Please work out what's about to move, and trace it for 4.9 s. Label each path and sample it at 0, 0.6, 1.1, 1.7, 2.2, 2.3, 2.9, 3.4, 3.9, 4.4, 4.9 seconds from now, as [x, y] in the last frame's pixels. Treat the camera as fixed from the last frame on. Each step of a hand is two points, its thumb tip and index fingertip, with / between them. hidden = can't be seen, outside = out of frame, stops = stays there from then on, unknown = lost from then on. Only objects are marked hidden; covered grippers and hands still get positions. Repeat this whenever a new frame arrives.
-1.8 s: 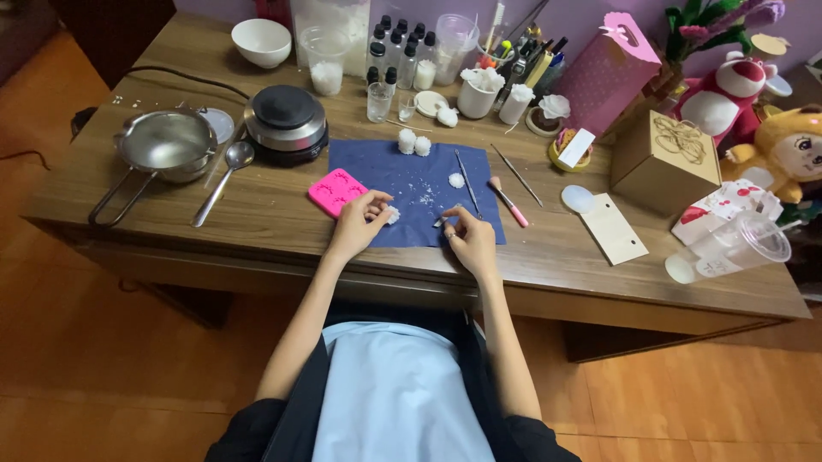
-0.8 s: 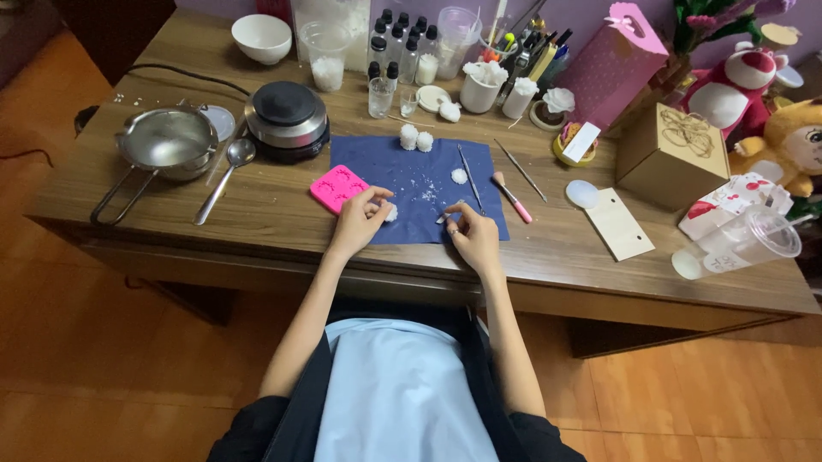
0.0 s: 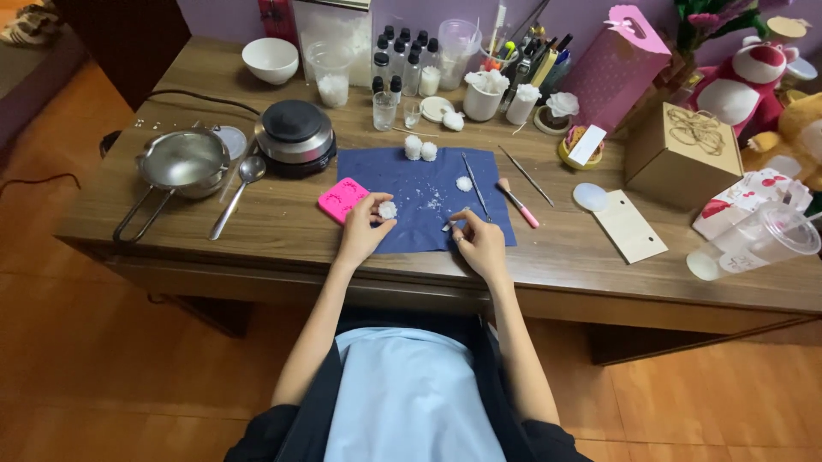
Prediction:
small white wax flower: [387, 209] [431, 166] [435, 151] [434, 163] [428, 161] [430, 161] [429, 163] [431, 165] [427, 161] stops
small white wax flower: [464, 184] [464, 184] [464, 184] [464, 184] [464, 184] [464, 184] [467, 183] [459, 175] [461, 165] [449, 131] [442, 127]
left hand: [395, 223]/[391, 197] [433, 176]/[429, 135] [433, 154]/[434, 128] [431, 158]/[432, 139] [425, 159]/[429, 153] [427, 159]/[431, 155] [434, 169]/[434, 157] [428, 165]/[430, 159] [427, 165]/[428, 157] [422, 154]/[430, 154] [423, 155]/[425, 157]
right hand: [456, 232]/[452, 224] [440, 153]/[433, 158] [436, 159]/[441, 153] [435, 173]/[438, 176] [465, 168]/[466, 147] [466, 175]/[464, 155] [466, 187]/[468, 167] [456, 178]/[449, 160] [459, 163]/[464, 144] [452, 127]/[456, 113] [424, 160]/[429, 132]

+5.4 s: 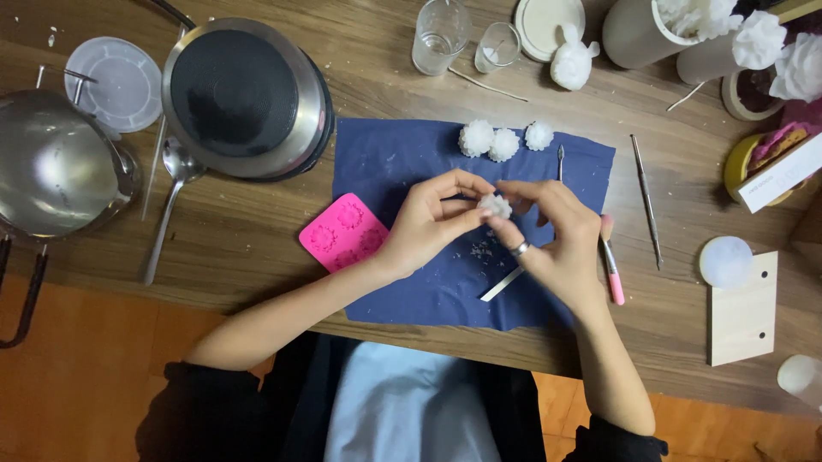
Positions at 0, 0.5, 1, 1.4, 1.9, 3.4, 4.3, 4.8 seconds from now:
small white wax flower: [495, 207] [498, 209] [569, 135] [520, 115] [536, 116] hidden [542, 142] [542, 142]
tall white flower candle: [477, 139] [477, 139] [477, 139] [477, 139] [477, 139] [473, 138] [460, 145] [457, 152]
tall white flower candle: [502, 144] [502, 144] [502, 144] [502, 144] [502, 144] [502, 146] [508, 173] [532, 184]
left hand: [490, 213]/[492, 190] [491, 220]/[492, 192] [487, 210]/[493, 192] [486, 212]/[491, 209] [486, 211]/[496, 211] [468, 156]/[484, 116] [458, 156]/[465, 124] [448, 172]/[460, 137]
right hand: [488, 218]/[499, 189] [492, 211]/[498, 197] [568, 134]/[581, 119] [509, 112]/[519, 79] [519, 116]/[513, 108] [501, 174]/[514, 134] [501, 195]/[508, 156] [529, 208]/[526, 177]

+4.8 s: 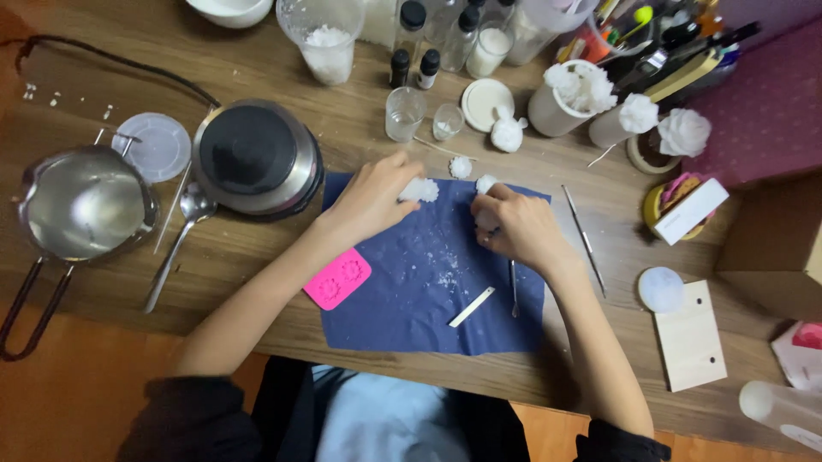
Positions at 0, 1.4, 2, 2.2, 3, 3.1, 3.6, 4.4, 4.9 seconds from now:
tall white flower candle: [419, 191] hidden hidden hidden [517, 173] stops
tall white flower candle: [485, 221] [511, 192] [547, 178] stops
pink-handled brush: [559, 289] [559, 289] [559, 289] [559, 289] [585, 224] [582, 228] [673, 202] [685, 221] [644, 253]
thin pointed metal carving tool: [584, 240] [584, 240] [584, 240] [584, 240] [584, 240] [584, 240] [597, 239] [679, 214] [634, 183]
left hand: [413, 208]/[421, 181] [408, 170]/[417, 158] [489, 171]/[507, 157] [510, 174]/[529, 160] [525, 238]/[520, 251] [521, 254]/[522, 261] [585, 246]/[585, 254] [645, 190]/[682, 196] [619, 182]/[648, 178]
right hand: [485, 240]/[479, 215] [501, 211]/[505, 176] [544, 199]/[550, 164] [546, 195]/[557, 163] [606, 230]/[608, 238] [595, 247]/[601, 237] [683, 208]/[689, 204] [673, 209]/[677, 208] [660, 254]/[657, 249]

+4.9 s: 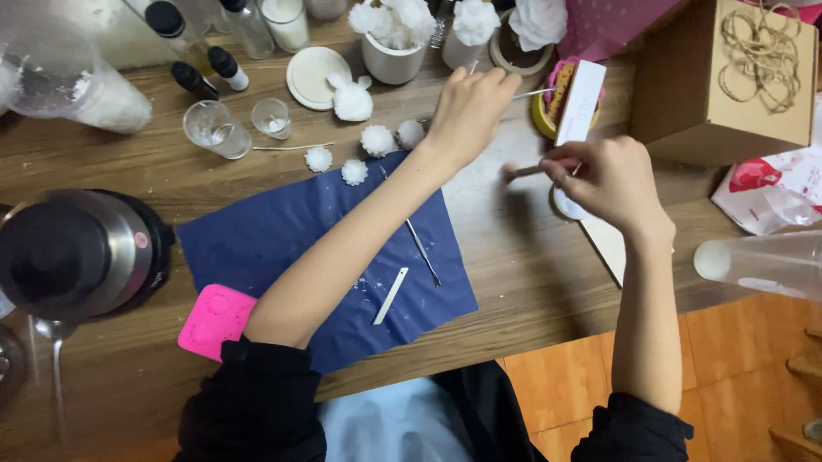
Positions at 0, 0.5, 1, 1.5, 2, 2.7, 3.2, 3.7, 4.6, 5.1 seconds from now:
pink-handled brush: [542, 168] [589, 166] [535, 138] [508, 150] [530, 175] [509, 177] [519, 217] [547, 232] [528, 251] [549, 263]
thin pointed metal carving tool: [495, 103] [495, 105] [476, 115] [474, 118] [487, 128] [478, 134] stops
left hand: [488, 105]/[513, 89] [471, 113]/[497, 99] [465, 210]/[477, 194] [431, 146]/[439, 131] [456, 153]/[461, 145] [455, 350]/[459, 335] [449, 410]/[459, 402] [458, 344]/[482, 353] [493, 340]/[530, 350] [487, 357]/[517, 339]
right hand: [549, 167]/[548, 161] [593, 156]/[599, 162] [542, 139]/[538, 132] [506, 142]/[515, 136] [541, 155]/[544, 165] [507, 177]/[510, 175] [516, 202]/[517, 220] [573, 214]/[572, 253] [532, 249]/[536, 250] [563, 257]/[554, 261]

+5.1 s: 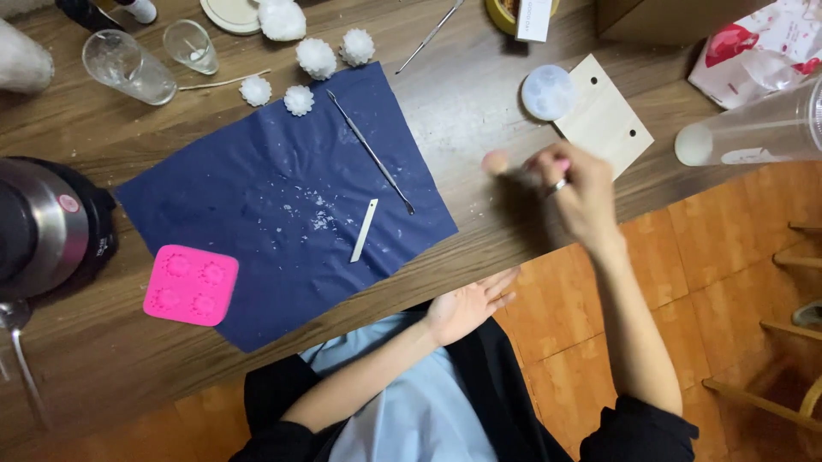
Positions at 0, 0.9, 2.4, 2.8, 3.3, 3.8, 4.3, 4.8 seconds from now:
pink-handled brush: [528, 164] [559, 207] [506, 300] [421, 331] [393, 151] [450, 149] [466, 194] [420, 201]
left hand: [479, 279]/[507, 257] [471, 263]/[507, 258] [452, 275]/[489, 274] [394, 302]/[430, 298] [365, 311]/[407, 302] [366, 305]/[408, 299] [372, 305]/[413, 301] [372, 305]/[415, 302]
right hand: [541, 153]/[533, 162] [572, 203]/[564, 208] [516, 295]/[524, 310] [430, 334]/[440, 343] [387, 152]/[389, 150] [431, 168]/[448, 158] [405, 199]/[413, 194] [364, 241]/[375, 243]

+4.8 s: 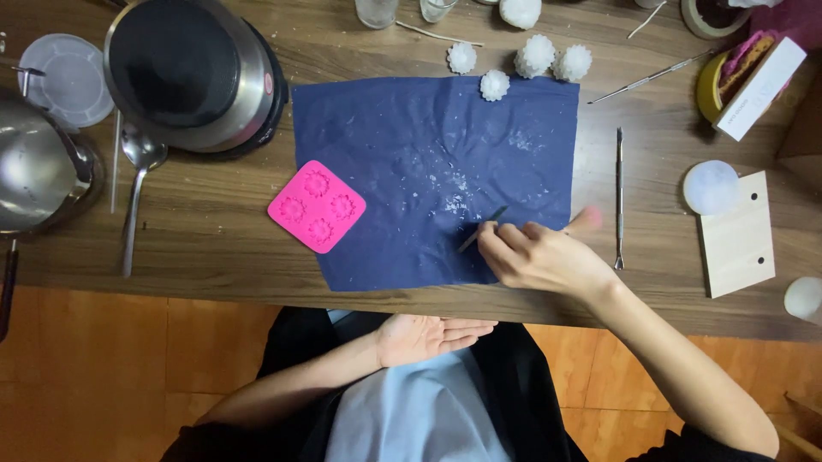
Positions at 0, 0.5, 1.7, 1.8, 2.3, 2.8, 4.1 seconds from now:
pink-handled brush: [572, 230] [658, 182] [677, 150] [646, 150] [563, 162] [529, 150] [495, 105]
flat metal cutter blade: [483, 228] [619, 181] [635, 191] stops
right hand: [494, 239]/[501, 245] [631, 189]/[630, 190] [664, 135]/[634, 147] [653, 128]/[630, 138] [561, 161]/[561, 154] [525, 166]/[525, 156] [493, 118]/[494, 116]

